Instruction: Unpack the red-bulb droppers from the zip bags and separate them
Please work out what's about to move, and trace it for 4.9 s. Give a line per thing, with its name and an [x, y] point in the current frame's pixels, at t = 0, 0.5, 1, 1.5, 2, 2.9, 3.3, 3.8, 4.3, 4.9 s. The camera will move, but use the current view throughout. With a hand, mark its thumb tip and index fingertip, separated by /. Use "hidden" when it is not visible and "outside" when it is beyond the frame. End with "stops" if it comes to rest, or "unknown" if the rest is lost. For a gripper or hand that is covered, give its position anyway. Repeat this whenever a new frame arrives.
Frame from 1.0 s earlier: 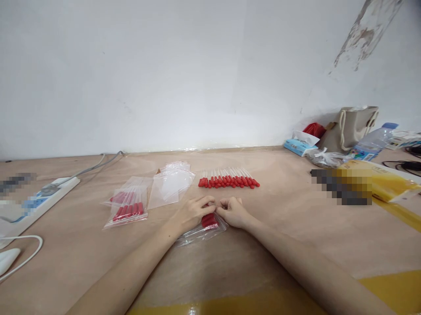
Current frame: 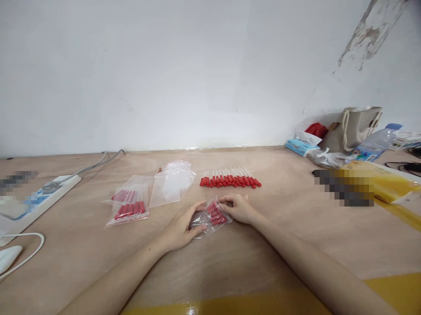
red-bulb droppers: hidden [215, 206] [262, 166] [248, 178] hidden hidden hidden hidden hidden hidden
red-bulb droppers: hidden hidden hidden hidden hidden [213, 217] [217, 210] [248, 171] [215, 175] hidden
right hand: [219, 205]/[215, 204] [216, 205]/[216, 204] [267, 170]/[269, 168] [253, 180]/[249, 177] [237, 197]/[236, 198] [220, 222]/[219, 217] [222, 212]/[222, 207] [256, 173]/[256, 169] [213, 176]/[211, 174] [229, 203]/[228, 205]

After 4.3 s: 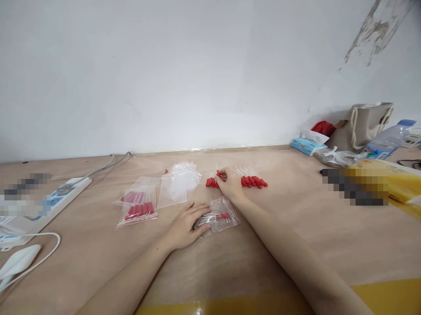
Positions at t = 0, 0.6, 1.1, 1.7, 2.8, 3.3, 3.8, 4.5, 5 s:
clear zip bag: [216, 216] [218, 216] [217, 216] [217, 217] [210, 211] [174, 187] [174, 190] hidden hidden
clear zip bag: [139, 207] [139, 207] [139, 207] [139, 207] [139, 207] [139, 207] [161, 207] [196, 208] [216, 211]
red-bulb dropper: [220, 217] [220, 217] [226, 213] [237, 173] hidden hidden hidden hidden hidden
left hand: [209, 226]/[213, 210] [210, 227]/[214, 209] [211, 228]/[216, 209] [209, 226]/[214, 211] [198, 215]/[198, 210] [170, 177]/[176, 180] unknown
right hand: [218, 177]/[217, 174] [235, 203]/[234, 205] [232, 214]/[231, 213] [236, 175]/[237, 174] [227, 221]/[225, 210] [228, 221]/[226, 209] [228, 220]/[226, 209] [228, 221]/[227, 209] [234, 203]/[228, 209]

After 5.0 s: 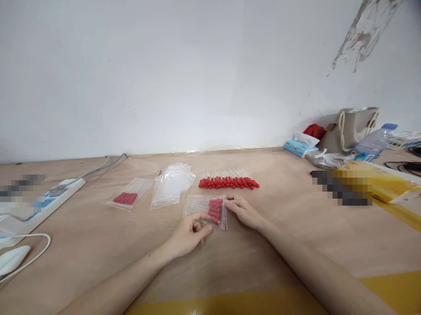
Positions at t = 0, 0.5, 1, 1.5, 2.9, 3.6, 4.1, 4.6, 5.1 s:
left hand: [212, 224]/[212, 216] [208, 219]/[209, 215] [212, 208]/[217, 203] [214, 206]/[221, 206] [214, 208]/[223, 206] [215, 209]/[224, 207] [226, 220]/[217, 213] [214, 212]/[214, 218] [219, 212]/[215, 220]
right hand: [225, 204]/[220, 210] [223, 200]/[224, 205] [222, 206]/[225, 195] unknown

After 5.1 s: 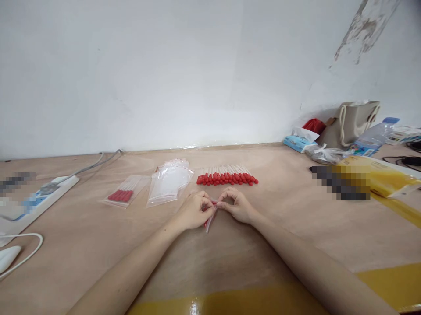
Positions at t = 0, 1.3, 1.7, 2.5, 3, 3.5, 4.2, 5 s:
red-bulb droppers: hidden hidden hidden [205, 208] [212, 204] [222, 203] [244, 188] [193, 177]
left hand: [217, 209]/[213, 217] [208, 199]/[206, 206] [201, 213]/[206, 201] [205, 219]/[205, 203] stops
right hand: [216, 204]/[220, 204] [219, 213]/[217, 215] [220, 207]/[221, 208] [212, 216]/[214, 206] [217, 207]/[218, 202] [226, 200]/[230, 197] [249, 186]/[248, 183] [192, 174]/[191, 174]

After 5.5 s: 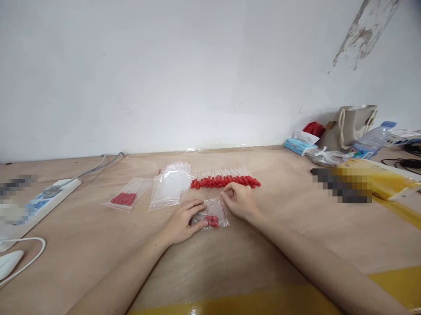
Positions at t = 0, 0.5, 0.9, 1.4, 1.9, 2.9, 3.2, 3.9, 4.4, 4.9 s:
clear zip bag: [207, 216] [208, 213] [208, 214] [210, 217] [214, 218] [181, 197] [168, 189] [165, 189] [165, 189] hidden
clear zip bag: [127, 194] [127, 194] [127, 194] [127, 194] [127, 194] [127, 194] [127, 194] [125, 194] [127, 192] [211, 204]
red-bulb droppers: [209, 220] [210, 217] [212, 215] [219, 215] [230, 210] [224, 169] [199, 171] hidden hidden hidden
right hand: [222, 193]/[225, 194] [218, 223]/[217, 216] [220, 218]/[219, 215] [226, 220]/[225, 217] [234, 218]/[231, 209] [229, 173]/[228, 166] [198, 172]/[194, 171] [232, 205]/[231, 201] [239, 204]/[235, 190] [242, 196]/[237, 192]

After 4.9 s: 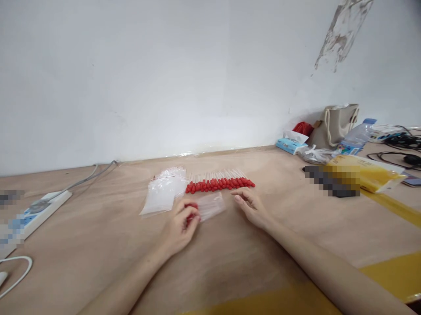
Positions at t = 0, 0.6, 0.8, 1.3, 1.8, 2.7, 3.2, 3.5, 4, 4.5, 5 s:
clear zip bag: [205, 208] [211, 215] [214, 218] [212, 215] [215, 218] [216, 217] [216, 216] [219, 213] [219, 214] [218, 212] [216, 212]
red-bulb droppers: hidden hidden hidden hidden hidden hidden hidden hidden [210, 217] [205, 215] [186, 205]
left hand: [196, 215]/[199, 217] [197, 214]/[189, 200] [200, 218]/[197, 206] [200, 212]/[196, 211] [209, 218]/[204, 214] [205, 213]/[201, 210] [199, 213]/[205, 214] [204, 216]/[204, 215] [208, 226]/[209, 218] [202, 220]/[207, 215] [181, 203]/[183, 200]
right hand: [236, 198]/[231, 195] [228, 235]/[218, 212] [231, 235]/[219, 217] [232, 229]/[229, 232] [211, 215]/[218, 218] [213, 202]/[221, 212] [231, 225]/[233, 219] [229, 218]/[232, 211] [228, 216]/[231, 211] [229, 217]/[231, 212] [231, 214]/[233, 211]

